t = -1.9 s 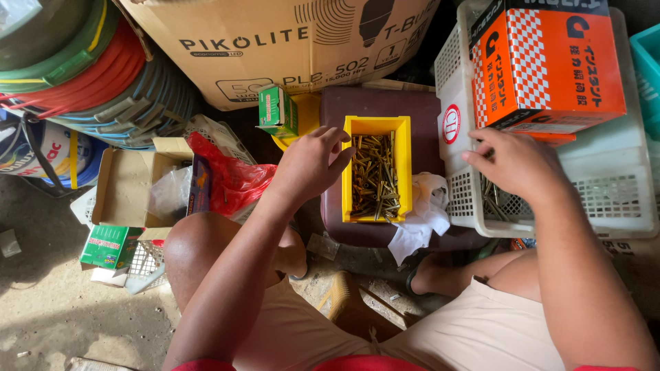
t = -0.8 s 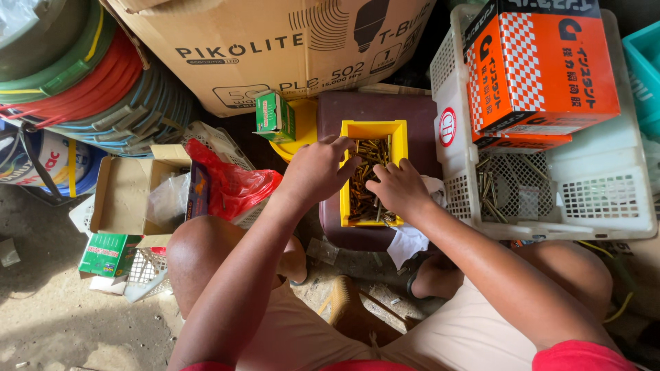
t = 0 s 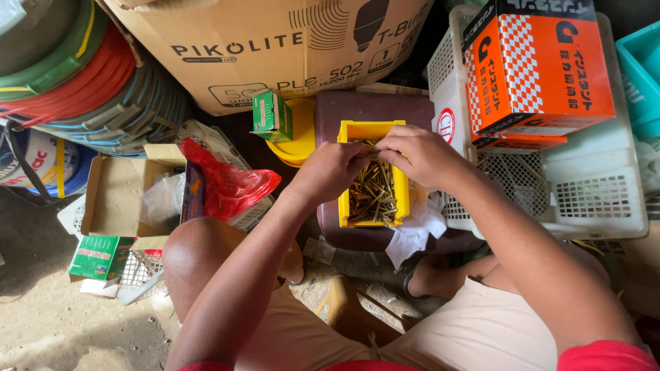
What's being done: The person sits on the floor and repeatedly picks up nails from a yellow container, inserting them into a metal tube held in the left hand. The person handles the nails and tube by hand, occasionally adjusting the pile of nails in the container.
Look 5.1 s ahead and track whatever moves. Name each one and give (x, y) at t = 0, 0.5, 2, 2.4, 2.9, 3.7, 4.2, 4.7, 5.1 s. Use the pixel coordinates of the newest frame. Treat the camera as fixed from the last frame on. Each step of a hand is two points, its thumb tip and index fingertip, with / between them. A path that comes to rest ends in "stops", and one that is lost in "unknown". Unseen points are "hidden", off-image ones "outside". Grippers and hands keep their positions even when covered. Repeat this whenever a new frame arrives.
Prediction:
long metal bolt: (369, 153) (338, 130) (346, 133) (351, 136) (351, 136) (373, 139) (384, 146) (381, 143) (382, 149)
short metal tube: hidden hidden hidden hidden hidden (414, 141) (412, 125) (406, 129) (405, 134)
left hand: (365, 158)/(371, 154) (324, 144)/(326, 139) (328, 145)/(331, 141) (333, 147)/(336, 146) (333, 147)/(336, 144) (357, 154)/(360, 148) (367, 159)/(373, 154) (365, 154)/(374, 155) (368, 156)/(384, 144)
right hand: (378, 151)/(377, 151) (383, 147)/(380, 142) (381, 193)/(387, 191) (384, 193)/(386, 189) (383, 192)/(385, 196) (419, 137)/(407, 127) (424, 118)/(419, 113) (411, 128)/(406, 119) (395, 145)/(392, 133)

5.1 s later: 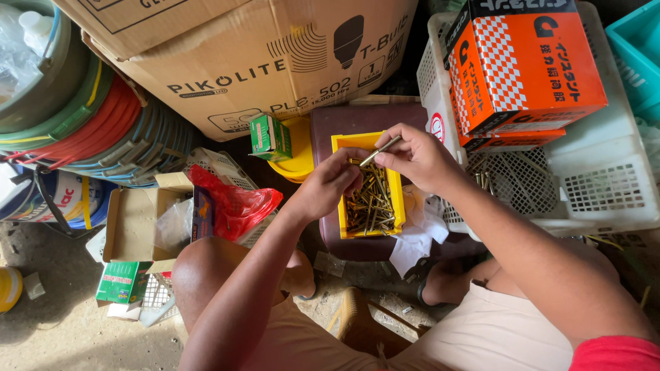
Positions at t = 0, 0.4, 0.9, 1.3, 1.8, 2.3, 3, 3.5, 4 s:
long metal bolt: (367, 161) (367, 161) (363, 152) (338, 128) (317, 118) (320, 121) (324, 123) (327, 125) (331, 126)
short metal tube: (388, 144) (381, 149) (367, 149) hidden hidden hidden hidden hidden hidden
left hand: (353, 169)/(368, 156) (368, 169)/(372, 157) (360, 154)/(369, 156) (327, 140)/(340, 142) (309, 133)/(320, 134) (311, 134)/(324, 136) (314, 136)/(327, 139) (316, 136)/(328, 140) (319, 137)/(331, 142)
right hand: (379, 157)/(376, 145) (377, 152)/(372, 150) (374, 140)/(368, 138) (374, 148)/(370, 145) (363, 156)/(367, 165) (364, 156)/(365, 166) (364, 159)/(366, 169) (358, 161)/(361, 172) (348, 155)/(350, 166)

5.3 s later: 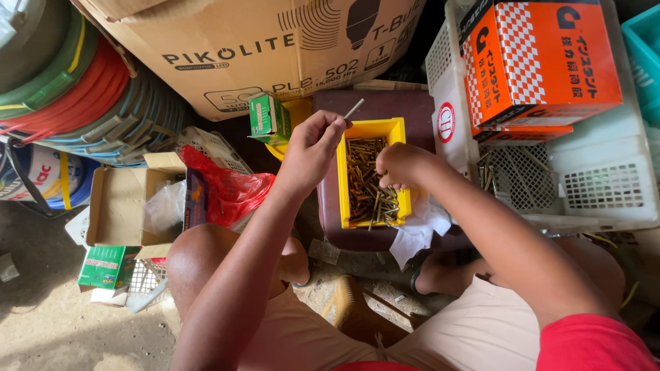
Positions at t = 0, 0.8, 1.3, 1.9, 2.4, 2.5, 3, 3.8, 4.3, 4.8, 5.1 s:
long metal bolt: (352, 111) (376, 138) (390, 150) (384, 160) (367, 133) (362, 130) (336, 113) stops
short metal tube: hidden (418, 137) (413, 139) (394, 155) (372, 127) (367, 125) (341, 106) stops
left hand: (338, 123)/(350, 127) (362, 144)/(371, 154) (377, 153)/(384, 162) (376, 159)/(389, 162) (361, 138)/(369, 146) (356, 134)/(364, 143) (330, 118)/(338, 128) stops
right hand: (383, 183)/(381, 176) (433, 131)/(426, 123) (424, 135)/(421, 127) (395, 160)/(388, 149) (413, 135)/(407, 127) (410, 136)/(404, 132) (368, 135)/(371, 146) (373, 145)/(376, 151) stops

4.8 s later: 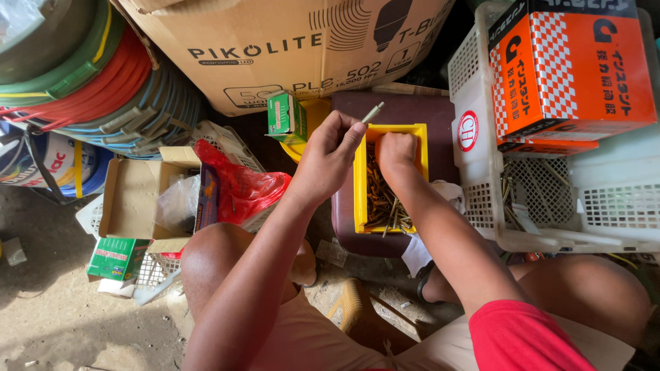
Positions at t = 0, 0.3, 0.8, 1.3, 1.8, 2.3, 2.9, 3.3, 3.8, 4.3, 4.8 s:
long metal bolt: (365, 122) (364, 121) (369, 122) (375, 122) (370, 119) (371, 120) (371, 121) (372, 124) (398, 140) (411, 165) (410, 163)
short metal tube: (371, 114) (371, 112) (376, 115) (381, 115) (376, 112) (377, 112) (378, 114) (379, 117) (405, 136) (419, 162) hidden
left hand: (358, 125)/(363, 132) (358, 124)/(364, 131) (363, 125)/(367, 131) (367, 122)/(371, 130) (364, 120)/(368, 128) (364, 121)/(368, 129) (365, 124)/(369, 131) (366, 126)/(371, 130) (397, 141)/(400, 143) (411, 165)/(413, 170) (412, 159)/(418, 164)
right hand: (394, 147)/(391, 154) (392, 147)/(389, 154) (378, 165)/(380, 165) (374, 180)/(373, 184) (401, 144)/(395, 141) (388, 149)/(388, 157) (389, 150)/(389, 159) (396, 142)/(401, 156) (451, 138)/(444, 141) (436, 153)/(430, 158) (421, 167)/(423, 154)

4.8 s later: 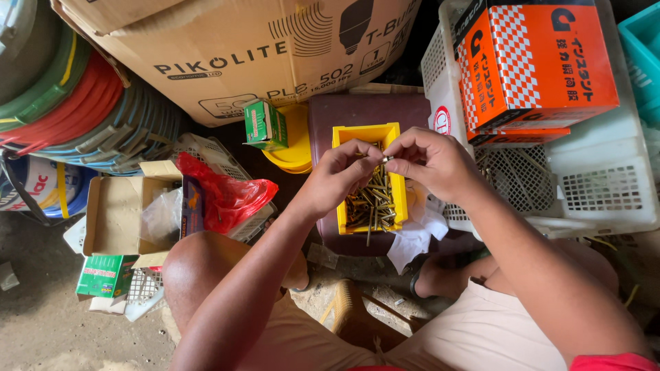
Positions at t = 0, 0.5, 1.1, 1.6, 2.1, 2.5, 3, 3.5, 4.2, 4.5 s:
small metal washer: (386, 160) (364, 142) (342, 131) (345, 132) (347, 131) (347, 133) (355, 138) (378, 159) hidden hidden
small metal nut: hidden hidden hidden hidden hidden hidden (364, 153) (393, 161) (390, 169) (388, 168)
left hand: (374, 159)/(381, 163) (364, 144)/(369, 140) (344, 133)/(346, 128) (348, 134)/(350, 131) (352, 134)/(354, 131) (350, 134)/(351, 130) (356, 141)/(359, 137) (381, 160)/(383, 157) (383, 171)/(384, 170) (377, 175)/(378, 173)
right hand: (386, 165)/(387, 153) (375, 136)/(364, 124) (363, 142)/(363, 147) (365, 139)/(362, 145) (366, 138)/(361, 140) (366, 142)/(359, 146) (364, 157)/(369, 154) (395, 167)/(394, 157) (393, 171)/(389, 163) (395, 168)/(393, 163)

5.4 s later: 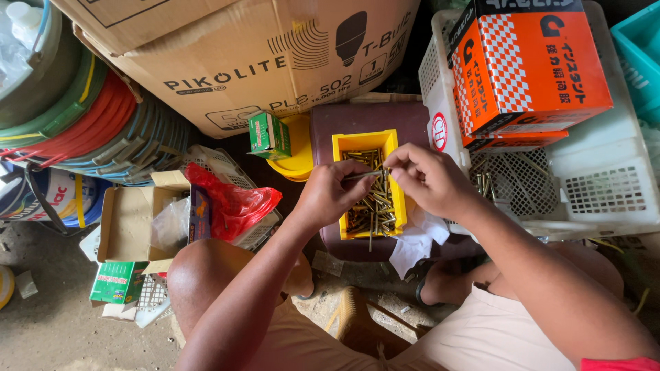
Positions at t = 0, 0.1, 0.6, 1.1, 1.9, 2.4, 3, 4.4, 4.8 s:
left hand: (371, 180)/(373, 174) (369, 179)/(372, 175) (374, 182)/(374, 176) (375, 183)/(372, 176) (374, 184)/(372, 177) (374, 185)/(372, 177) (373, 183)/(371, 174) (359, 163)/(354, 153) (360, 168)/(357, 157)
right hand: (395, 170)/(389, 170) (391, 179)/(389, 169) (395, 161)/(395, 175) (392, 170)/(393, 181) (390, 168)/(389, 175) (391, 170)/(388, 176) (389, 177)/(385, 169) (379, 215)/(387, 212) (374, 256)/(374, 202)

